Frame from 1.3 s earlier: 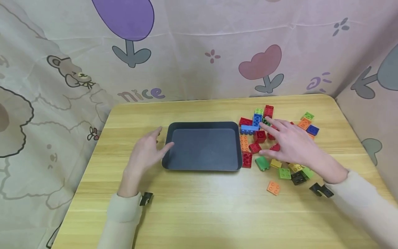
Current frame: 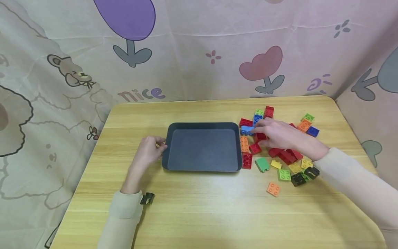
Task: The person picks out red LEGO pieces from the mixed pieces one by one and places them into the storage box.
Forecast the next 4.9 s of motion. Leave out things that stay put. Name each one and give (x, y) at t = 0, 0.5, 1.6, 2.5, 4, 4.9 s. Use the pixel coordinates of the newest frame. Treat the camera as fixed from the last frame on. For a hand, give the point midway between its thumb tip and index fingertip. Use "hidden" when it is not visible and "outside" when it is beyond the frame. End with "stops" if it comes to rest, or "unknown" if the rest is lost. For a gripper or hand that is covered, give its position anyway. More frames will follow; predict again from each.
red square LEGO brick: (259, 137) (259, 136) (262, 129) (227, 127) (188, 130) (182, 134)
right hand: (253, 140) (254, 140) (256, 132) (222, 129) (182, 133) (176, 135)

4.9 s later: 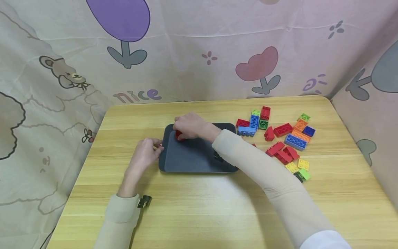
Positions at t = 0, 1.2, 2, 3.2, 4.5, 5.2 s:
right hand: (173, 136) (182, 126) (218, 109) (233, 120) stops

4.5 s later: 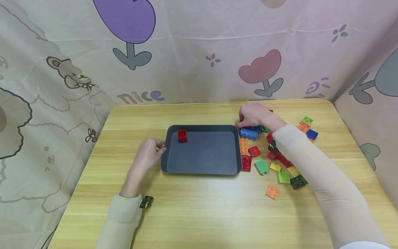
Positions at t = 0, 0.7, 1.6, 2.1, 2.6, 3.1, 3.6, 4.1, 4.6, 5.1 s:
red rectangular LEGO brick: (242, 120) (242, 120) (225, 121) (211, 128) (202, 134) (196, 136) (193, 136) (192, 135) (194, 136) (198, 137)
right hand: (236, 124) (235, 122) (219, 125) (205, 133) (198, 139) (193, 141) (190, 140) (190, 140) (189, 140) (192, 136)

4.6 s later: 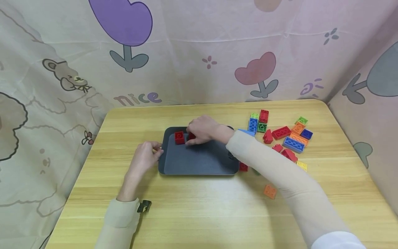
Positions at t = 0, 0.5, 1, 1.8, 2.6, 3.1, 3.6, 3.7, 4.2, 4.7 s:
right hand: (186, 141) (190, 137) (202, 131) (234, 109) (260, 109) (261, 112) (261, 115) (261, 116) (260, 116) (260, 113)

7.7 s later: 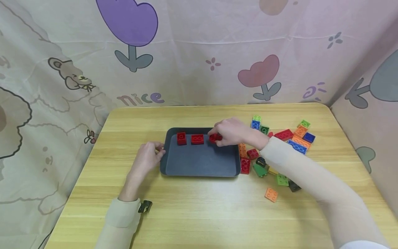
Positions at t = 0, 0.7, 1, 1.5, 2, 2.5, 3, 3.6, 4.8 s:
right hand: (208, 140) (205, 141) (205, 141) (204, 141) (206, 139) (222, 135) (237, 139) (246, 153) (249, 158)

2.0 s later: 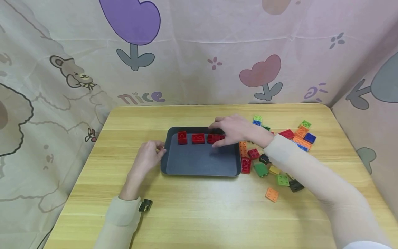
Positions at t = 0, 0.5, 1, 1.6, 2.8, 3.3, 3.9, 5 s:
red square LEGO brick: (254, 154) (254, 154) (254, 154) (254, 154) (253, 155) (254, 151) (250, 143) (231, 141)
right hand: (207, 138) (223, 135) (238, 139) (247, 152) (250, 158) (250, 154) (247, 146) (226, 143)

